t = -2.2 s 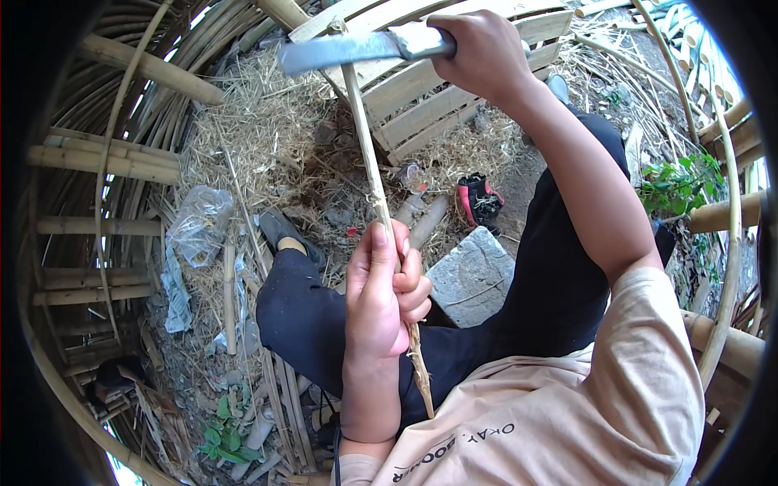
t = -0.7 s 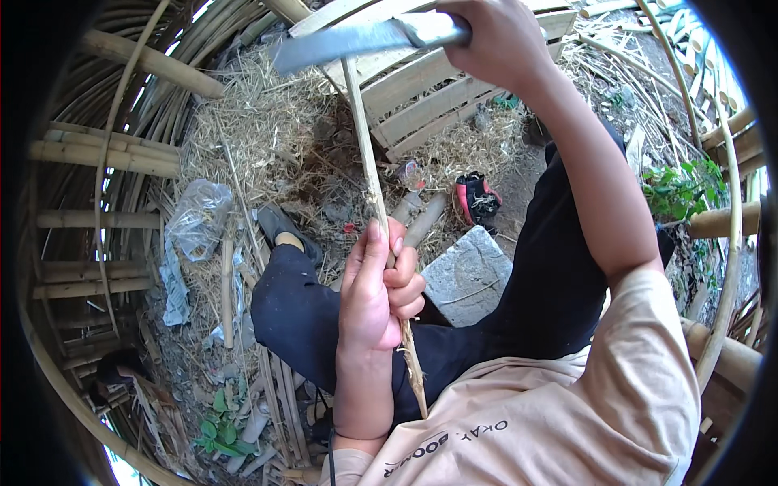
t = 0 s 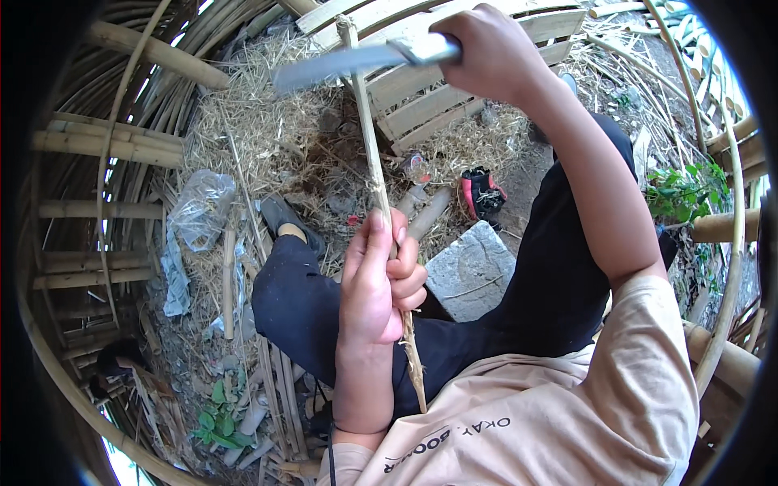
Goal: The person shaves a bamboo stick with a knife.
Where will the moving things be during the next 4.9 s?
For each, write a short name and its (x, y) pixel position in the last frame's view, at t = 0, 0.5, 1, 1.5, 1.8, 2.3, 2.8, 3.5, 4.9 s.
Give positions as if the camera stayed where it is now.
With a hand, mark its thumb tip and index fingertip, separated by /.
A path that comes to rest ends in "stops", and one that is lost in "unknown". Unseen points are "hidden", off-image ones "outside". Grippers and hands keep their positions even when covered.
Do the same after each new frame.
thin bamboo stick: (382, 202) (385, 200) (370, 200) (383, 192) (411, 191) (417, 185) (401, 182) (413, 181) (355, 185)
broad-bladed metal knife: (387, 55) (387, 59) (424, 7) (401, 34) (408, 24) (418, 32) (395, 38) (414, 21) (409, 34)
left hand: (368, 213)/(392, 237) (375, 213)/(397, 237) (361, 215)/(385, 236) (377, 202)/(401, 221) (408, 203)/(429, 220) (412, 196)/(431, 215) (399, 192)/(416, 209) (410, 192)/(427, 207) (355, 196)/(376, 205)
right hand: (459, 56)/(455, 49) (451, 45)/(435, 28) (466, 31)/(459, 12) (451, 39)/(444, 24) (464, 39)/(462, 34) (434, 49)/(454, 39) (437, 43)/(433, 30) (428, 50)/(453, 49) (411, 83)/(440, 75)

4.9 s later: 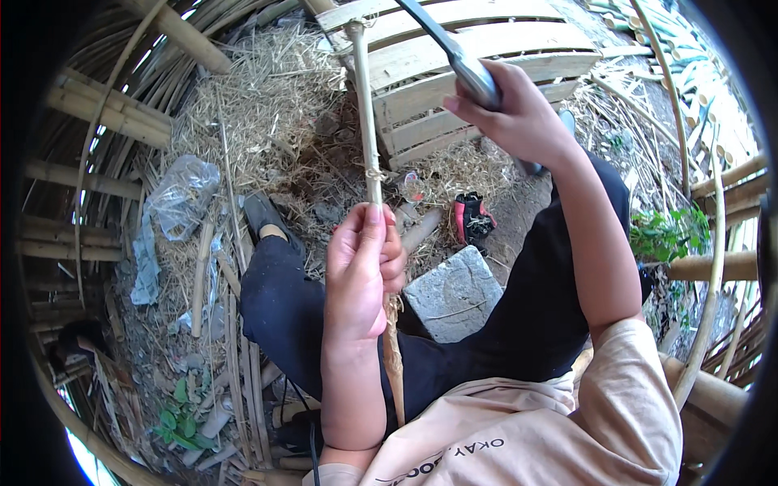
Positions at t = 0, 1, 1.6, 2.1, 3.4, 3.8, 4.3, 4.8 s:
thin bamboo stick: (376, 197) (340, 204) (361, 202) (377, 217) (375, 219) (377, 222) (387, 211) (410, 227)
broad-bladed metal knife: (455, 53) (360, 143) (372, 153) (385, 145) (391, 127) (423, 55) (395, 121) (435, 58)
left hand: (374, 208)/(394, 221) (327, 212)/(347, 237) (358, 205)/(381, 228) (376, 223)/(394, 248) (374, 228)/(394, 249) (382, 231)/(400, 253) (380, 226)/(401, 241) (405, 240)/(425, 259)
right hand: (446, 103)/(474, 100) (405, 167)/(420, 149) (429, 171)/(435, 161) (445, 154)/(443, 140) (449, 137)/(442, 124) (459, 76)/(467, 66) (444, 135)/(434, 122) (480, 89)/(478, 80)

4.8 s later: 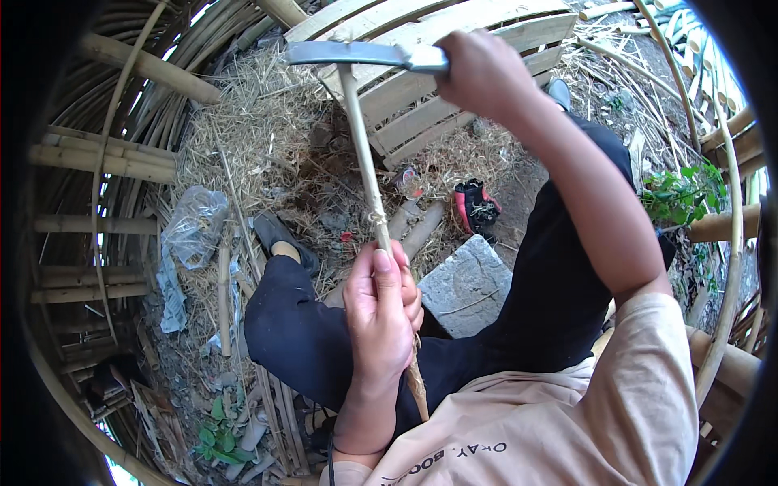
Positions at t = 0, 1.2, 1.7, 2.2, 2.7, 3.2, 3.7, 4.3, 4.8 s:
thin bamboo stick: (382, 233) (346, 227) (344, 229) (341, 220) (343, 223) (364, 219) (359, 223) (353, 215) (349, 215)
broad-bladed metal knife: (389, 56) (372, 105) (362, 160) (367, 153) (357, 142) (368, 139) (384, 125) (383, 132) (376, 130)
left hand: (377, 247)/(403, 263) (351, 237)/(367, 247) (352, 239)/(368, 253) (347, 225)/(362, 238) (353, 230)/(364, 242) (361, 228)/(384, 228) (353, 229)/(379, 224) (357, 220)/(367, 222) (353, 225)/(372, 224)
right hand: (442, 76)/(440, 67) (415, 112)/(406, 105) (412, 145)/(409, 133) (413, 148)/(411, 141) (416, 118)/(408, 109) (415, 134)/(419, 124) (431, 128)/(435, 117) (438, 129)/(441, 114) (412, 141)/(430, 129)

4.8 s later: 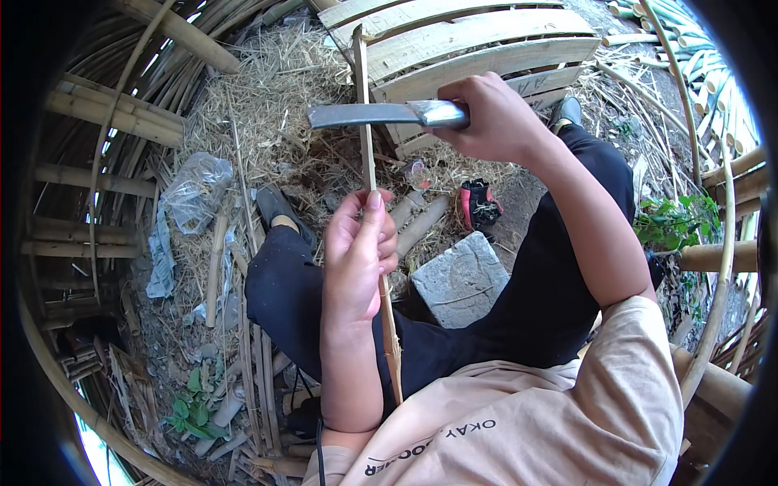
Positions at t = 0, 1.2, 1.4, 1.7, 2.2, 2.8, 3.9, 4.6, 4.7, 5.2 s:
thin bamboo stick: (371, 186) (376, 203) (374, 206) (378, 210) (371, 199) (366, 201) (357, 192) (366, 192) (369, 191) (377, 204)
broad-bladed metal knife: (405, 113) (389, 137) (395, 104) (410, 56) (383, 135) (385, 102) (380, 124) (375, 141) (377, 139) (407, 58)
left hand: (373, 196)/(391, 198) (378, 211)/(396, 224) (375, 214)/(394, 227) (380, 215)/(397, 230) (374, 205)/(392, 220) (379, 207)/(397, 223) (354, 201)/(374, 211) (369, 197)/(387, 205) (369, 197)/(386, 206) (376, 209)/(396, 222)
right hand: (437, 128)/(455, 120) (444, 132)/(437, 123) (448, 109)/(441, 100) (457, 69)/(448, 52) (440, 134)/(435, 128) (440, 88)/(436, 78) (431, 118)/(428, 110) (430, 141)/(425, 133) (429, 138)/(424, 130) (451, 72)/(451, 65)

